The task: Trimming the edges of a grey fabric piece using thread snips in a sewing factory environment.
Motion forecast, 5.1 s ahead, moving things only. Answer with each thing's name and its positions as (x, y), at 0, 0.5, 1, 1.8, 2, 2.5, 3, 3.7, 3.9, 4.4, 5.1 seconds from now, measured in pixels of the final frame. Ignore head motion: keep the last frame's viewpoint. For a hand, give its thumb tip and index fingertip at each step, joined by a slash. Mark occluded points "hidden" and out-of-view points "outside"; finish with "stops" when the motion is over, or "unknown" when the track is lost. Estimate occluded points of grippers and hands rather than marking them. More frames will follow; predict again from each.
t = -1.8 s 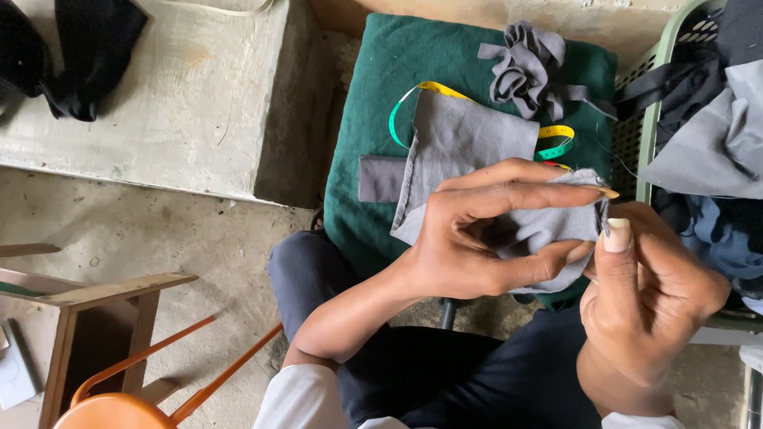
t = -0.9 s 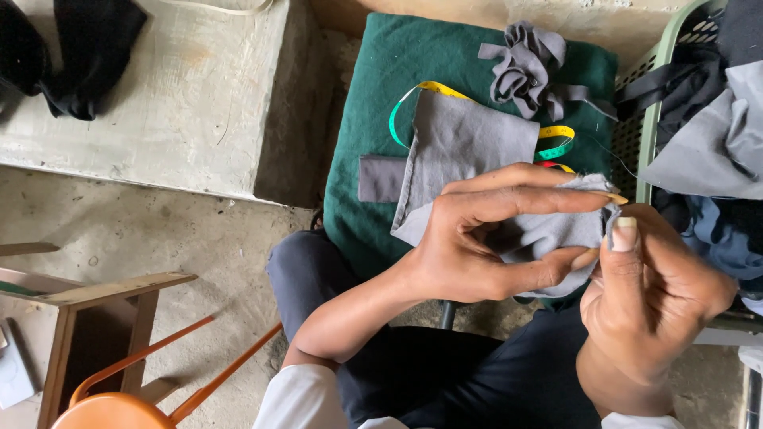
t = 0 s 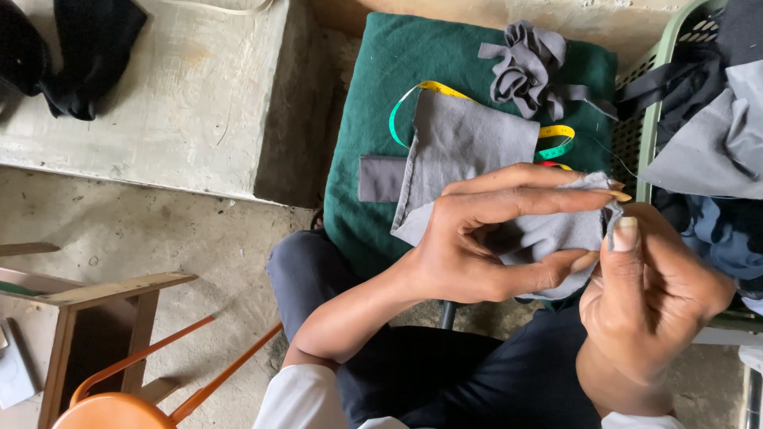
left hand: (586, 261)/(593, 196) (585, 260)/(594, 194) (587, 261)/(594, 192) (587, 264)/(596, 196) (586, 266)/(598, 192) (589, 266)/(601, 192) (590, 270)/(604, 193) (593, 270)/(608, 191) (594, 272)/(612, 193) (592, 270)/(610, 188) (594, 274)/(618, 188)
right hand: (624, 222)/(610, 277) (620, 217)/(612, 279) (620, 219)/(613, 282) (622, 220)/(610, 275) (624, 219)/(602, 258) (621, 218)/(610, 272) (624, 215)/(616, 281) (625, 214)/(624, 281) (622, 211)/(623, 286) (623, 212)/(635, 287) (622, 212)/(641, 286)

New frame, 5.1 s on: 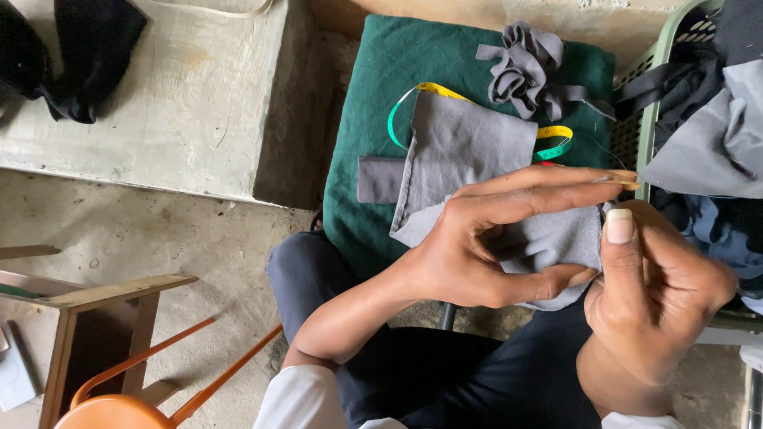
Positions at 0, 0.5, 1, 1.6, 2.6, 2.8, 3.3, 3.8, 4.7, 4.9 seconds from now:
grey fabric piece: (552, 235) (552, 235) (551, 235) (552, 235) (553, 236) (553, 236) (527, 217) (536, 229) (526, 231) (537, 231)
metal thread snips: hidden hidden hidden hidden hidden hidden hidden (657, 213) (659, 278) (682, 284)
left hand: (590, 274)/(612, 189) (587, 275)/(609, 183) (587, 277)/(613, 182) (589, 275)/(613, 180) (588, 278)/(616, 182) (591, 281)/(618, 182) (574, 253)/(582, 139) (579, 264)/(601, 165) (542, 242)/(553, 150) (541, 221)/(548, 198)
right hand: (617, 213)/(637, 286) (615, 215)/(632, 289) (615, 211)/(628, 283) (617, 210)/(634, 288) (612, 206)/(624, 281) (619, 206)/(617, 275) (624, 208)/(596, 205) (608, 192)/(600, 201) (588, 232)/(596, 231) (612, 235)/(627, 232)

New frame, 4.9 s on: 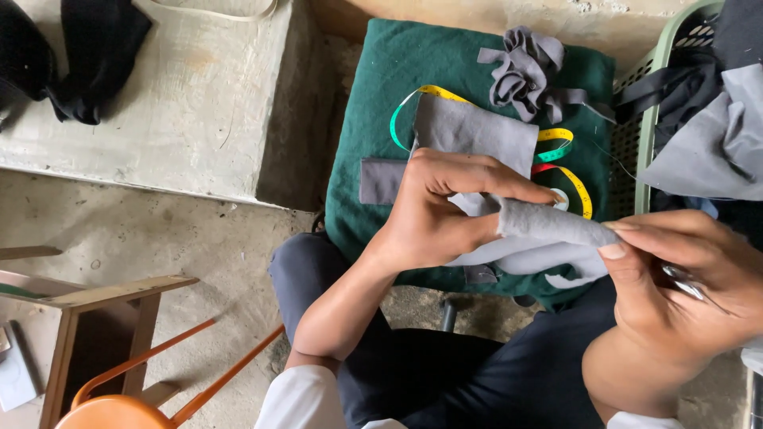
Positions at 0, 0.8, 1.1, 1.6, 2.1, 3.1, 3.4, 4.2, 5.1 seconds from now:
grey fabric piece: (536, 229) (547, 232) (527, 208) (520, 208) (527, 223) (531, 227) stops
metal thread snips: (680, 281) (662, 268) (645, 269) (630, 254) (600, 257) (594, 259) stops
left hand: (541, 218)/(548, 196) (549, 201)/(550, 190) (570, 230)/(547, 165) (568, 230)/(538, 150) (571, 259)/(552, 175) (573, 262)/(562, 183) stops
right hand: (611, 233)/(625, 230) (599, 229)/(620, 242) (584, 232)/(602, 245) (655, 273)/(612, 233) (615, 265)/(608, 253) (618, 262)/(600, 280) (615, 264)/(591, 250) stops

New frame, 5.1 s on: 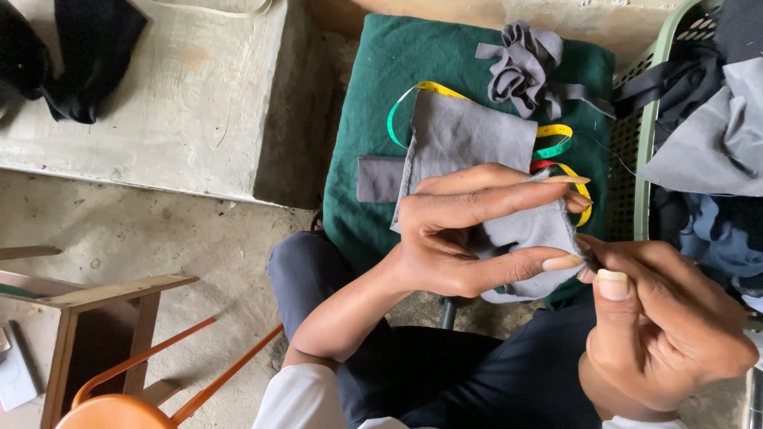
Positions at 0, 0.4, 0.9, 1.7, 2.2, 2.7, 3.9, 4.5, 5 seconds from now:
grey fabric piece: (528, 229) (529, 229) (535, 232) (533, 232) (536, 232) (534, 233) (547, 241) stops
metal thread snips: (591, 259) (592, 258) (591, 255) (592, 255) (589, 253) (598, 250) (595, 244) stops
left hand: (572, 265)/(560, 184) (573, 265)/(561, 185) (575, 266)/(564, 187) (574, 267)/(562, 189) (573, 262)/(565, 189) (576, 262)/(564, 189) (576, 259)/(578, 203) (577, 257)/(585, 206) (576, 260)/(585, 207)
right hand: (613, 262)/(589, 256) (617, 257)/(594, 266) (610, 261)/(592, 238) (614, 260)/(592, 240) (607, 261)/(590, 239) (615, 259)/(599, 231) (612, 255)/(593, 251) (608, 257)/(605, 235) (611, 255)/(603, 239)

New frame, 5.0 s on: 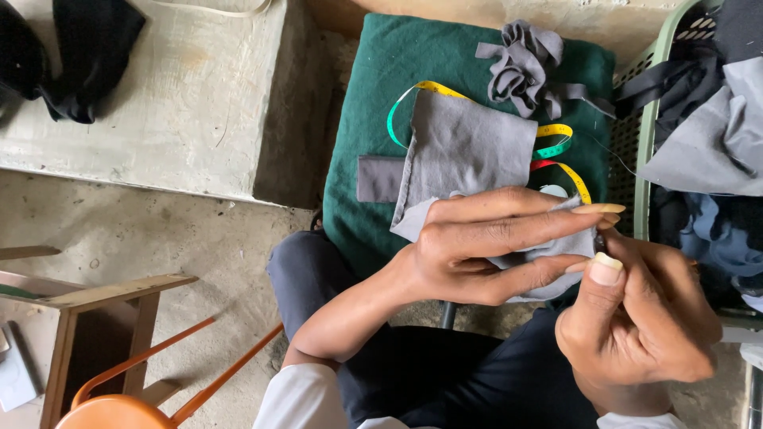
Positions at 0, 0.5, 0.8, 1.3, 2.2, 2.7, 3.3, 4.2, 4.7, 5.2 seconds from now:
grey fabric piece: (553, 245) (550, 232) (529, 218) (553, 223) (505, 241) (501, 242) (499, 244) stops
metal thread snips: (600, 243) (629, 248) (638, 281) (678, 269) (611, 250) (605, 259) (603, 260) (592, 264) stops
left hand: (579, 262)/(588, 208) (584, 256)/(585, 191) (566, 255)/(563, 167) (555, 191)/(535, 111) (563, 248)/(520, 243) (571, 267)/(516, 242) (566, 261)/(515, 244) (563, 268)/(509, 242) (563, 272)/(509, 235) (558, 274)/(511, 235)
right hand: (614, 257)/(605, 240) (632, 266)/(632, 230) (569, 255)/(590, 248) (626, 230)/(643, 238) (635, 254)/(614, 233) (636, 268)/(614, 245) (636, 264)/(606, 254) (614, 270)/(604, 257) (615, 266)/(591, 254) (609, 260)/(592, 250)

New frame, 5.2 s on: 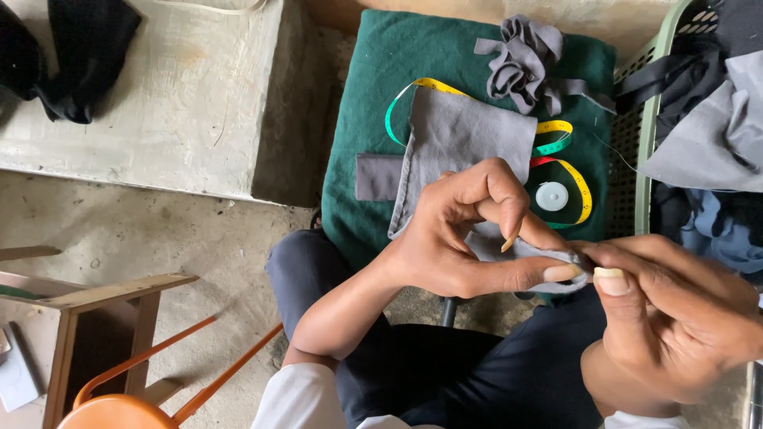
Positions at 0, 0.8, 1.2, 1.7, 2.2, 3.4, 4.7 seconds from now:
grey fabric piece: (491, 245) (492, 237) (493, 228) (494, 228) (492, 228) (509, 200) (494, 173)
metal thread snips: (587, 262) (634, 273) (665, 269) (639, 261) (662, 251) (643, 306) (588, 242)
left hand: (558, 275)/(509, 235) (561, 261)/(513, 233) (554, 244)/(528, 228) (555, 247)/(530, 231) (553, 245)/(531, 233) (567, 208)/(515, 225) (545, 184)/(493, 201)
right hand: (610, 260)/(592, 249) (607, 298)/(607, 222) (621, 236)/(634, 245) (590, 227)/(594, 236) (606, 225)/(608, 238) (571, 321)/(588, 302) (527, 201)/(546, 201)

